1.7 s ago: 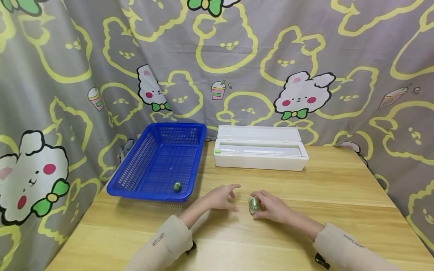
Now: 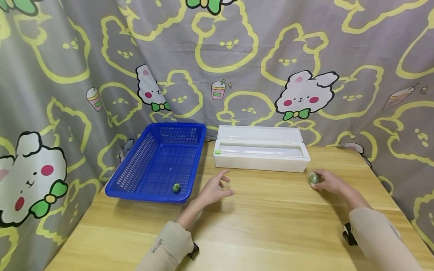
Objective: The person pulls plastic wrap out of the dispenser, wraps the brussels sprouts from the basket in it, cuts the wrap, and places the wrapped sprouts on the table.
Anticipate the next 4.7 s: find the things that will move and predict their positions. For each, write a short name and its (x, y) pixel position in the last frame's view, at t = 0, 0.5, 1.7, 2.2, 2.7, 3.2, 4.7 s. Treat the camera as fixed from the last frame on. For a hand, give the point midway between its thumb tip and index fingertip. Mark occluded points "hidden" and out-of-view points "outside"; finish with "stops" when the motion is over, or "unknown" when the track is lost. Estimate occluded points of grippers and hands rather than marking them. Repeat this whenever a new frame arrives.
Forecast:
left hand: (233, 182) (231, 183) (231, 182) (229, 169) (227, 155) (227, 149) (229, 146)
right hand: (315, 181) (316, 177) (317, 175) (323, 159) (311, 153) (300, 153) (297, 146)

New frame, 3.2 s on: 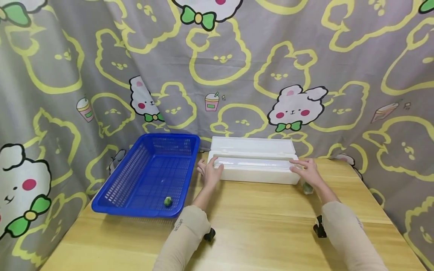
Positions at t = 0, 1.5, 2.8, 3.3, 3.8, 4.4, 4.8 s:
clear plastic wrap sheet: hidden (256, 158) (256, 154) (257, 148) (258, 143) (260, 139) (261, 135)
left hand: (220, 161) (222, 158) (218, 147) (217, 137) (217, 127) (216, 118) (216, 113)
right hand: (293, 165) (290, 159) (298, 147) (303, 138) (309, 128) (315, 121) (318, 114)

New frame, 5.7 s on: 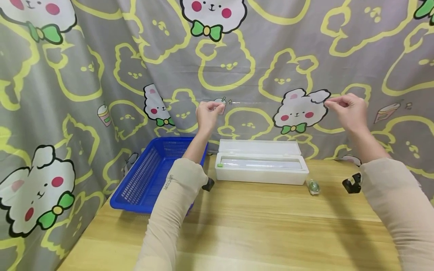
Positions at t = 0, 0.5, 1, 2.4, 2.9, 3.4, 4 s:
clear plastic wrap sheet: (269, 130) (271, 128) (272, 127) (268, 212) (266, 214) stops
left hand: (223, 104) (223, 97) (222, 99) (223, 250) (222, 255) (228, 246) (223, 237)
right hand: (328, 101) (336, 93) (341, 92) (337, 260) (321, 269) (312, 247) (313, 246)

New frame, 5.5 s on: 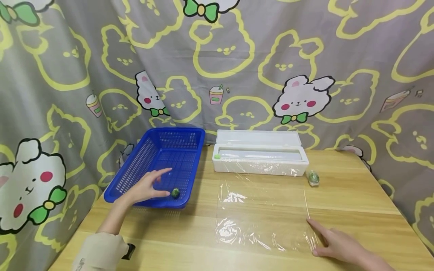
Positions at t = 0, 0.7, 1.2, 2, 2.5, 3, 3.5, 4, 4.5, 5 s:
green brussels sprout: (176, 193) (176, 193) (175, 193) (174, 181) (187, 175) (209, 187) (231, 207) (245, 222) (261, 226) (263, 228)
left hand: (170, 183) (177, 192) (179, 195) (176, 184) (189, 177) (212, 191) (233, 212) (248, 228) (263, 234) (265, 235)

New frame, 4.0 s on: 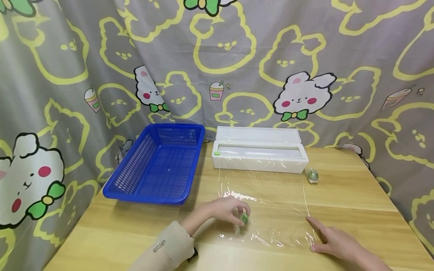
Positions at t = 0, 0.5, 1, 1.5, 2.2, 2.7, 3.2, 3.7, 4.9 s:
green brussels sprout: (244, 218) (260, 223) stops
left hand: (247, 224) (262, 230) (264, 231) (261, 229) (224, 239) (218, 239) (219, 226) (219, 219) (219, 224)
right hand: (311, 235) (311, 235) (310, 235) (310, 234) (313, 242) (311, 252) (310, 236) (308, 230) (306, 233)

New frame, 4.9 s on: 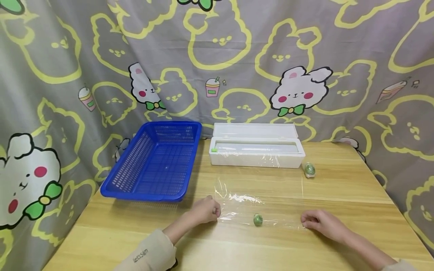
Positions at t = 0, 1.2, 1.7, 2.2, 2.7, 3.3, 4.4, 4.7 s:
green brussels sprout: (258, 220) (260, 219) (259, 218) (259, 217) (257, 210) (257, 206) (257, 197) (258, 195)
clear plastic wrap sheet: (259, 193) (259, 190) (258, 190) (259, 188) (259, 181) (258, 179) (258, 175) (258, 174)
left hand: (217, 220) (261, 220) (260, 221) (259, 219) (258, 204) (258, 208) (256, 197) (259, 196)

